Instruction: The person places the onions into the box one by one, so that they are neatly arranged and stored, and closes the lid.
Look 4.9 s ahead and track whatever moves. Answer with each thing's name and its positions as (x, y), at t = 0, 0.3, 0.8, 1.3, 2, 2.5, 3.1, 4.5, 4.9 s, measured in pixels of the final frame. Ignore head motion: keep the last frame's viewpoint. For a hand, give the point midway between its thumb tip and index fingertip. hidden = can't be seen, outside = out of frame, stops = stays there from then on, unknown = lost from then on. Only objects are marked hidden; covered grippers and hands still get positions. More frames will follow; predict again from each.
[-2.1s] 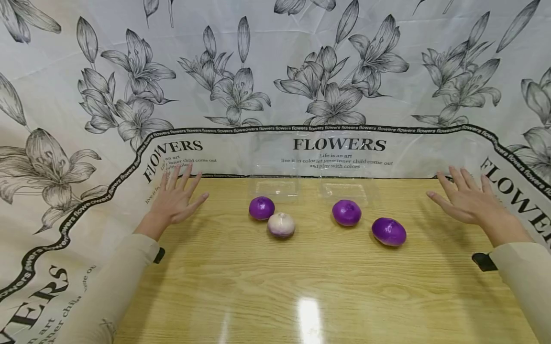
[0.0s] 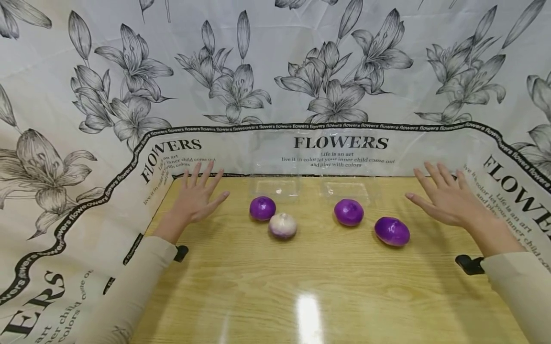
left hand: (234, 181) (237, 181) (242, 182) (246, 182) (247, 181) (249, 181) (247, 181) (257, 186) (258, 186)
right hand: (419, 180) (412, 180) (403, 182) (392, 184) (374, 189) (358, 193) (330, 202) (288, 221) (288, 221)

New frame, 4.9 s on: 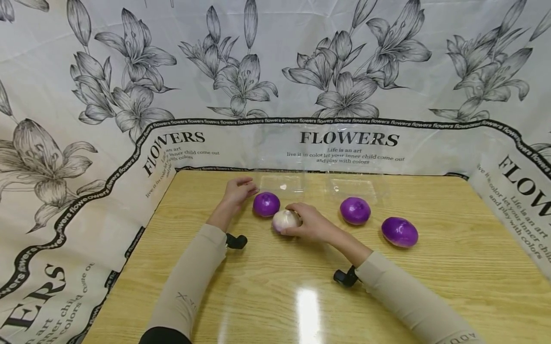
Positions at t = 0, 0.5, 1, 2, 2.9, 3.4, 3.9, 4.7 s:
white onion: (285, 222) (286, 214) (283, 197) (277, 179) (272, 176) stops
right hand: (292, 219) (293, 213) (291, 197) (284, 177) (279, 174) stops

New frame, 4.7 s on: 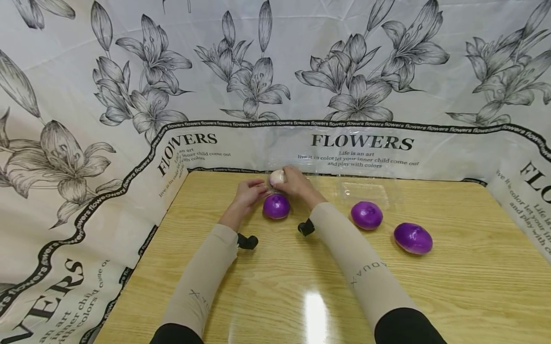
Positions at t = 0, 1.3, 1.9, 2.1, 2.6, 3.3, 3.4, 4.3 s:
right hand: (287, 178) (298, 177) (300, 184) (301, 187) (298, 197) (285, 203) stops

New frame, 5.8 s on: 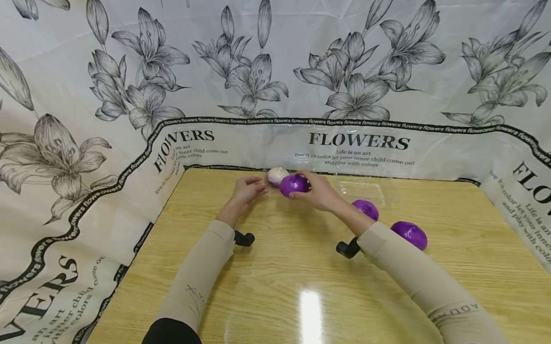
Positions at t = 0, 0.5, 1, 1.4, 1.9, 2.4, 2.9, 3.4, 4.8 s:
small purple onion: (294, 186) (300, 178) (301, 175) (301, 175) (299, 176) (299, 177) (299, 179) stops
right hand: (301, 184) (307, 176) (308, 172) (308, 173) (306, 175) (305, 179) (306, 180) (310, 171) (322, 143)

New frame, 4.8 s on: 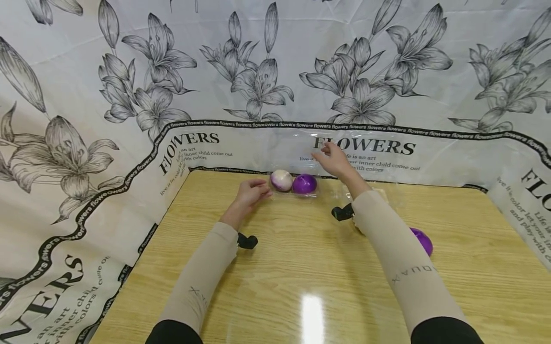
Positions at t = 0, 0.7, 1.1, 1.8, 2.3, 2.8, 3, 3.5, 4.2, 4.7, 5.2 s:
right hand: (327, 147) (332, 150) (332, 159) (331, 174) (332, 180) (329, 185) stops

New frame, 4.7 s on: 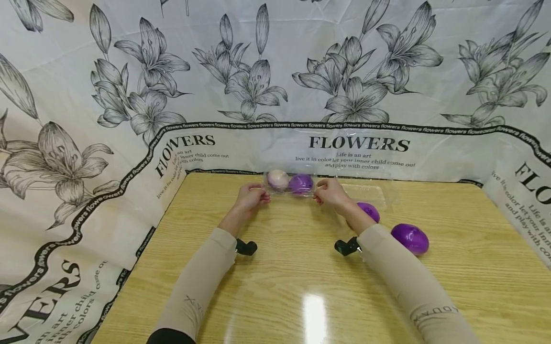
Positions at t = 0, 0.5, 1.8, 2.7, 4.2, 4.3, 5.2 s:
large purple onion: (410, 239) (410, 239) (410, 239) (410, 239) (407, 220) (404, 215) (380, 189)
left hand: (273, 187) (272, 186) (292, 190) (336, 192) (346, 191) stops
right hand: (325, 188) (325, 187) (369, 204) (421, 227) (410, 219) (409, 215) (385, 187)

